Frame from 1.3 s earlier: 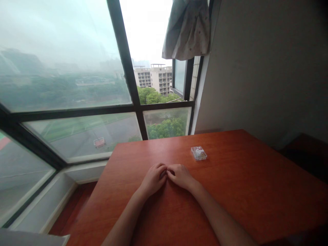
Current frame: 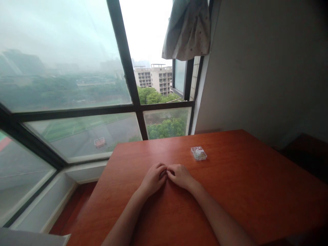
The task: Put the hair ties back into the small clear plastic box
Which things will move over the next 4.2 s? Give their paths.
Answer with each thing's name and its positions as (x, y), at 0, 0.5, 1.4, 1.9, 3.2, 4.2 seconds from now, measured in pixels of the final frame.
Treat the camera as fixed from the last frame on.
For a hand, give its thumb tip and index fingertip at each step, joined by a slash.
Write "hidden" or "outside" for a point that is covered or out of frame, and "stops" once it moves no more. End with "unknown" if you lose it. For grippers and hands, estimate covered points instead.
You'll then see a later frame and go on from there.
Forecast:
small clear plastic box: (199, 154) (199, 154) (189, 154) (166, 166) (160, 166) (133, 161)
clear plastic box lid: (199, 152) (199, 152) (189, 152) (167, 164) (176, 160) (175, 160)
bunch of hair ties: (199, 153) (199, 153) (189, 154) (166, 166) (161, 166) (140, 165)
left hand: (165, 175)/(169, 174) (165, 175)/(169, 174) (166, 176)/(169, 170) (169, 176)/(165, 158) (164, 174)/(158, 156) (135, 168)/(138, 152)
right hand: (168, 172)/(166, 174) (168, 172)/(165, 173) (188, 156)/(188, 148) (165, 170)/(165, 158) (173, 161)/(172, 154) (173, 163)/(172, 154)

